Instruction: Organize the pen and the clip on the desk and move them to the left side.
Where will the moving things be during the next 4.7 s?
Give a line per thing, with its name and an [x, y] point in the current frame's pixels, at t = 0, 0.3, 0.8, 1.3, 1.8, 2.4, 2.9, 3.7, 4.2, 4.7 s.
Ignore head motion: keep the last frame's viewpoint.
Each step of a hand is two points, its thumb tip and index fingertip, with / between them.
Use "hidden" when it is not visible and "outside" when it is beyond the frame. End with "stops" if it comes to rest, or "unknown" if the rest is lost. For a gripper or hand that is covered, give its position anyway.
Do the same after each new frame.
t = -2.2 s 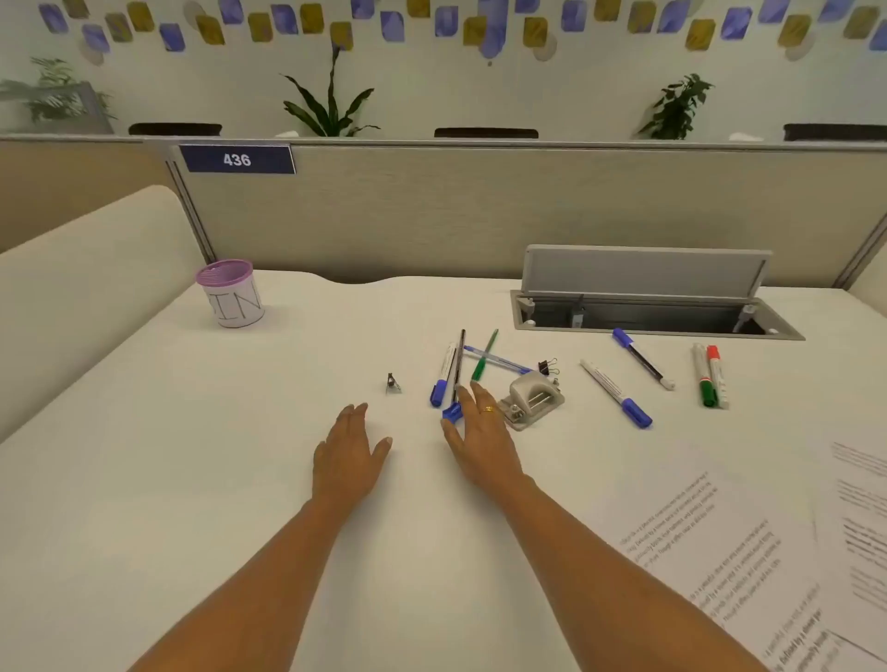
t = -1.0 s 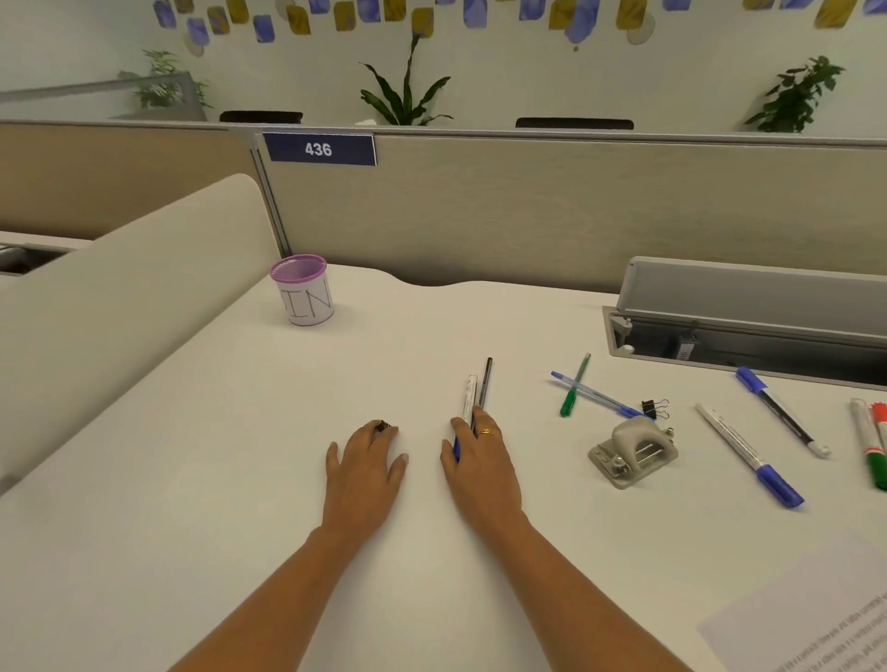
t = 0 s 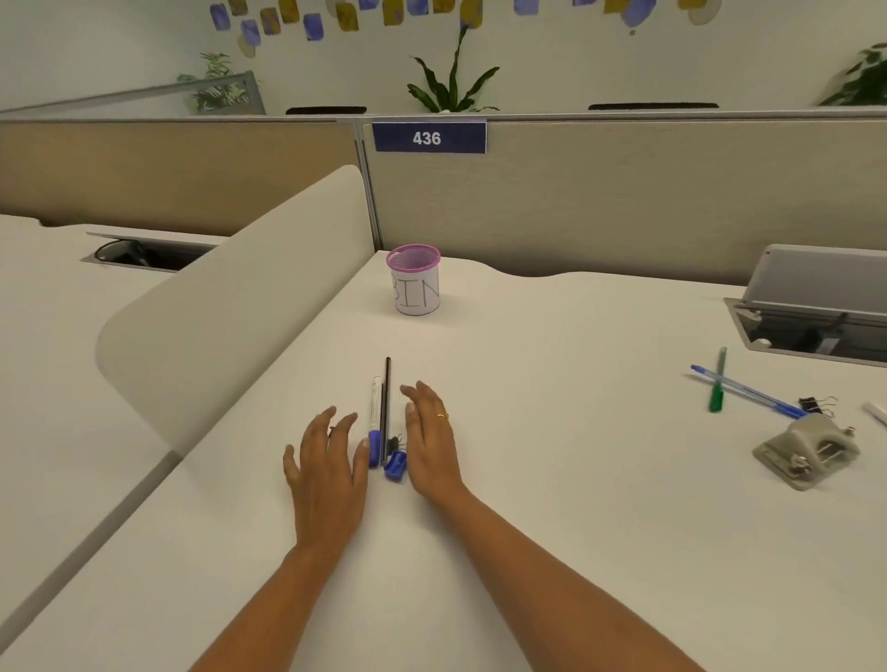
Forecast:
white marker with blue cap: [374, 423] [374, 423] [374, 423] [374, 423] [374, 423] [374, 423] [367, 404] [338, 401] [331, 416] [325, 428]
black pencil: [385, 410] [385, 410] [385, 410] [385, 410] [385, 410] [385, 410] [381, 392] [353, 389] [350, 394] [346, 397]
blue ballpoint pen: [748, 392] [748, 392] [748, 392] [712, 369] [612, 367] [491, 420] [458, 410] [360, 405] [360, 405] [354, 413]
green ballpoint pen: [718, 380] [718, 380] [723, 371] [728, 362] [625, 362] [515, 424] [451, 435] [363, 427] [364, 413] [358, 425]
black binder clip: [814, 405] [814, 405] [814, 405] [811, 404] [689, 424] [532, 449] [469, 450] [372, 451] stops
left hand: [359, 442]/[352, 422] [470, 449]/[458, 434] [492, 449]/[478, 414] [490, 451]/[479, 417] [490, 450]/[478, 416] [466, 463]/[456, 447] [382, 454]/[384, 433] [342, 445]/[343, 422] [376, 459]/[365, 453] [538, 504]/[528, 464]
right hand: [410, 403]/[398, 385] [518, 396]/[524, 373] [687, 381]/[725, 356] [719, 384]/[765, 381] [650, 389]/[641, 376] [545, 389]/[541, 388] [437, 436]/[446, 408] [393, 416]/[383, 398] [413, 466]/[409, 426] [587, 507]/[574, 475]

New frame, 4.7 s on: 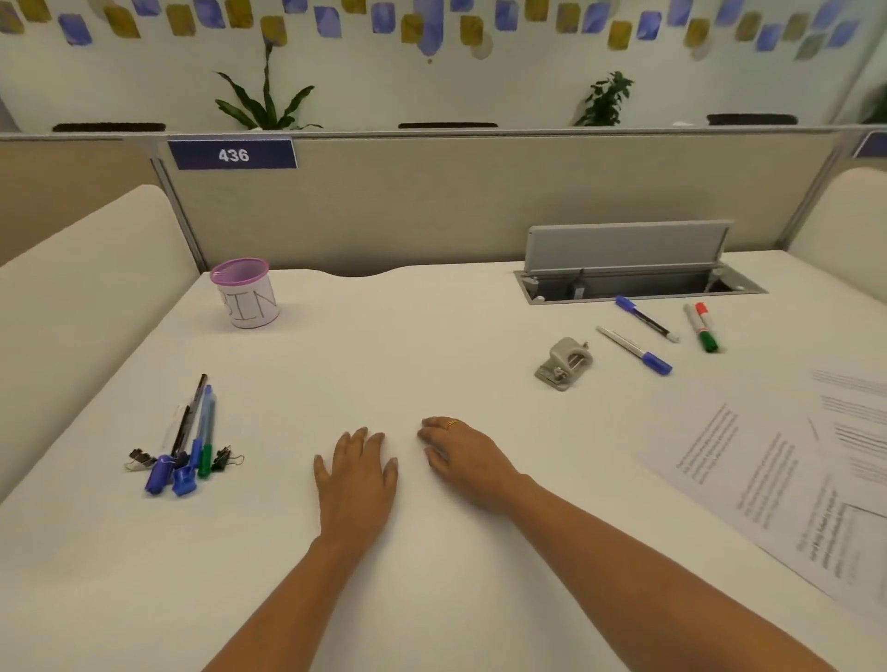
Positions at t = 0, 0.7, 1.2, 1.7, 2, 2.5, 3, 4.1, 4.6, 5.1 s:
white marker with blue cap: [169, 452] [169, 452] [169, 452] [169, 452] [169, 452] [169, 452] [169, 452] [169, 452] [173, 427] [150, 438]
blue pencil sharpener: [184, 481] [184, 481] [184, 481] [184, 481] [184, 481] [184, 481] [184, 481] [184, 481] [169, 483] [153, 485]
white marker with blue cap: [635, 351] [635, 351] [645, 367] hidden hidden hidden [620, 327] [199, 446] [133, 457] [133, 457]
white and black marker with blue cap: [646, 319] [646, 319] [646, 319] [656, 320] [653, 303] [636, 306] [610, 310] [214, 410] [188, 422] [188, 422]
white marker with green cap: [700, 328] [700, 328] [707, 327] [698, 321] [703, 325] [665, 322] [618, 320] [262, 446] [263, 446] [222, 456]
white marker with red cap: [708, 324] [708, 324] [715, 321] [703, 320] [703, 321] [714, 337] [624, 311] [289, 402] [267, 412] [240, 422]
left hand: [389, 453]/[379, 426] [618, 355]/[612, 346] [642, 342]/[615, 329] [638, 327]/[622, 303] [655, 325]/[632, 303] [660, 337]/[652, 303] [591, 333]/[561, 312] [233, 430]/[224, 408] [184, 451]/[160, 438] [158, 462]/[130, 451]
right hand: [428, 444]/[418, 425] [691, 356]/[676, 351] [705, 326]/[716, 324] [706, 328]/[711, 325] [710, 331]/[713, 332] [728, 351]/[730, 351] [625, 327]/[624, 331] [288, 421]/[291, 429] [265, 429]/[276, 411] [230, 451]/[240, 423]

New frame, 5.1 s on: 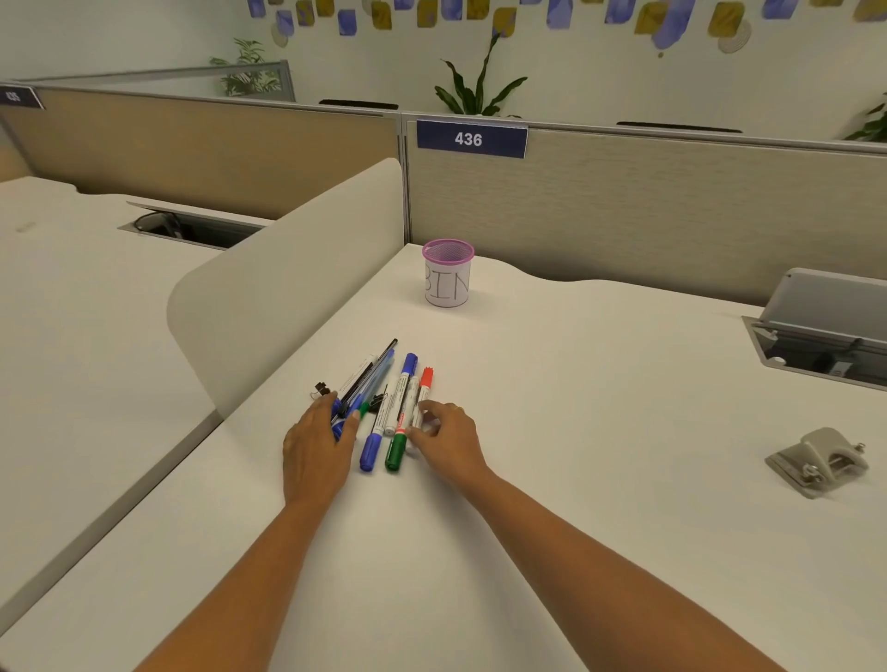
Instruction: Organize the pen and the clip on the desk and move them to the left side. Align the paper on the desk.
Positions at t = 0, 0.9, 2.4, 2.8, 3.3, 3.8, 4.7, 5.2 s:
white marker with red cap: [421, 399] [421, 405] [417, 415] [431, 401] [426, 355] stops
left hand: [350, 412]/[331, 393] [347, 424]/[327, 398] [399, 468]/[385, 432] [383, 465]/[368, 429] [386, 456]/[368, 417] [388, 455]/[367, 417] [534, 510]/[518, 468] [791, 599]/[749, 543]
right hand: [408, 424]/[419, 399] [419, 434]/[420, 412] [441, 454]/[447, 423] [413, 443]/[423, 430] [446, 384]/[439, 375] [446, 380]/[440, 350] [547, 493]/[551, 454] [835, 567]/[834, 524]

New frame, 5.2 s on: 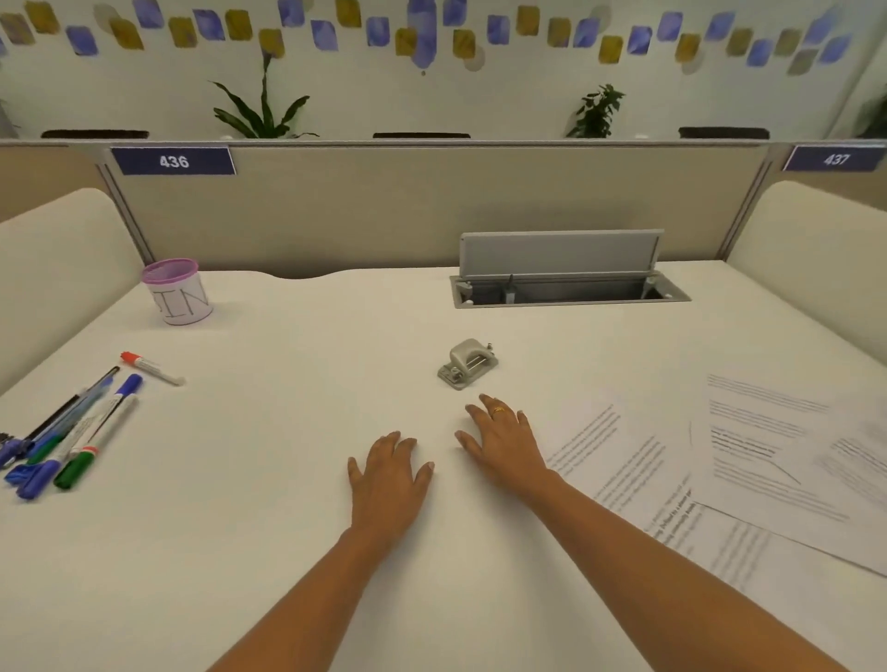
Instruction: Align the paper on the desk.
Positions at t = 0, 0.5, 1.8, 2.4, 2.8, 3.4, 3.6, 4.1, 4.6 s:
printed paper sheet: [658, 499] [630, 528] [617, 514] [614, 488] [604, 474] [601, 493] [603, 516] [611, 525] [602, 519]
printed paper sheet: [762, 450] [762, 450] [773, 446] [761, 450] [742, 437] [670, 428] [659, 429] [650, 428] [646, 426]
printed paper sheet: [852, 464] [852, 464] [852, 464] [852, 464] [852, 464] [852, 464] [852, 464] outside [885, 463]
left hand: [425, 458]/[412, 433] [570, 463]/[511, 439] [563, 442]/[536, 438] [588, 478]/[564, 445] [565, 453]/[563, 434] [578, 428]/[572, 418] [601, 443]/[588, 420] [592, 459]/[579, 429] [585, 455]/[577, 427]
right hand: [458, 428]/[468, 400] [626, 431]/[627, 412] [686, 496]/[703, 438] [712, 478]/[711, 450] [721, 453]/[706, 429] [643, 451]/[638, 475] [644, 453]/[616, 462] [760, 443]/[792, 438] [801, 457]/[805, 435]

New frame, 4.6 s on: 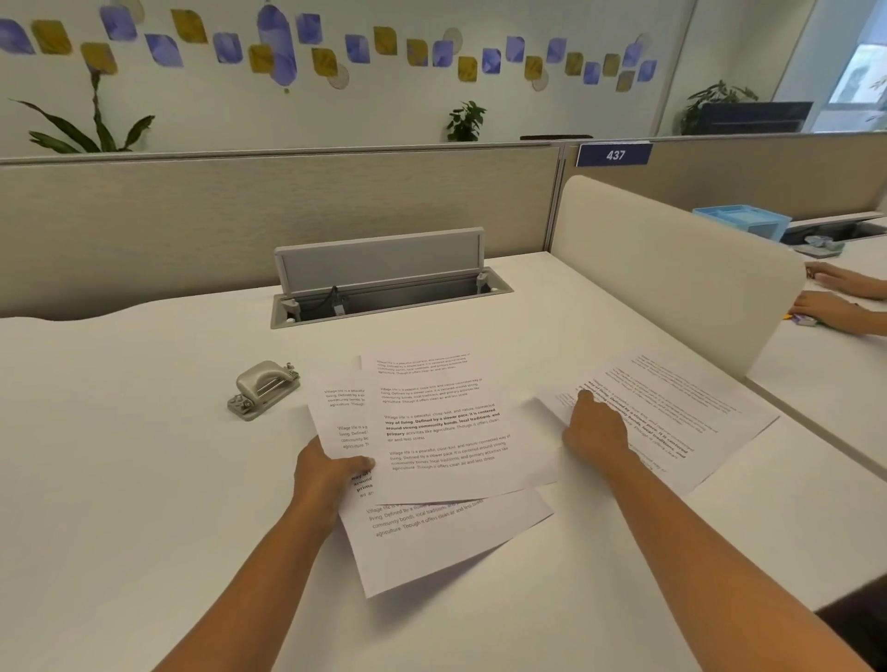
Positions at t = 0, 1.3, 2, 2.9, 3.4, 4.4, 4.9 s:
printed paper sheet: [423, 527] [418, 545] [415, 571] hidden hidden hidden hidden
printed paper sheet: [443, 423] [377, 421] hidden hidden hidden hidden hidden
printed paper sheet: [654, 416] [451, 416] [394, 429] [354, 296] [355, 300] [355, 292] [361, 337]
left hand: [372, 467]/[365, 438] [346, 431]/[346, 428] [342, 436]/[342, 413] [322, 322]/[324, 304] [337, 339]/[334, 322] [340, 346]/[336, 331] [337, 382]/[333, 372]
right hand: [579, 425]/[585, 403] [492, 421]/[538, 390] [439, 427]/[466, 396] [445, 304]/[448, 296] [442, 321]/[444, 316] [436, 333]/[437, 328] [438, 405]/[441, 390]

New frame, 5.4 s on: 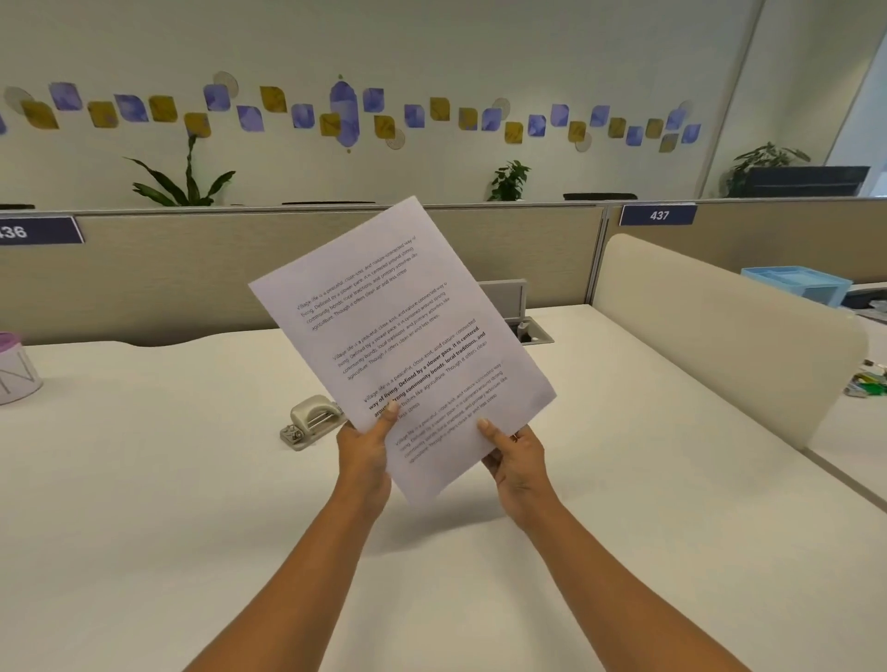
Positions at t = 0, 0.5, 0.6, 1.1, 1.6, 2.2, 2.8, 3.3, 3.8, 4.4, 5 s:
printed paper sheet: [406, 346] [423, 393] [418, 389] [413, 406] [414, 403] [418, 408] [402, 359] [436, 369] [392, 328] [417, 342] [424, 366]
left hand: [402, 405]/[393, 383] [323, 418]/[320, 405] [326, 419]/[322, 405] [324, 412]/[321, 401] [327, 418]/[326, 406] [327, 422]/[330, 415] [353, 397]/[342, 384] [349, 418]/[346, 388] [349, 363]/[342, 354] [349, 374]/[352, 359] [358, 383]/[358, 369]
right hand: [477, 423]/[484, 405] [520, 401]/[518, 389] [514, 394]/[511, 382] [503, 408]/[502, 395] [502, 415]/[504, 399] [511, 436]/[516, 427] [461, 391]/[456, 396] [491, 369]/[488, 355] [471, 333]/[464, 327] [477, 364]/[476, 348] [483, 385]/[485, 371]

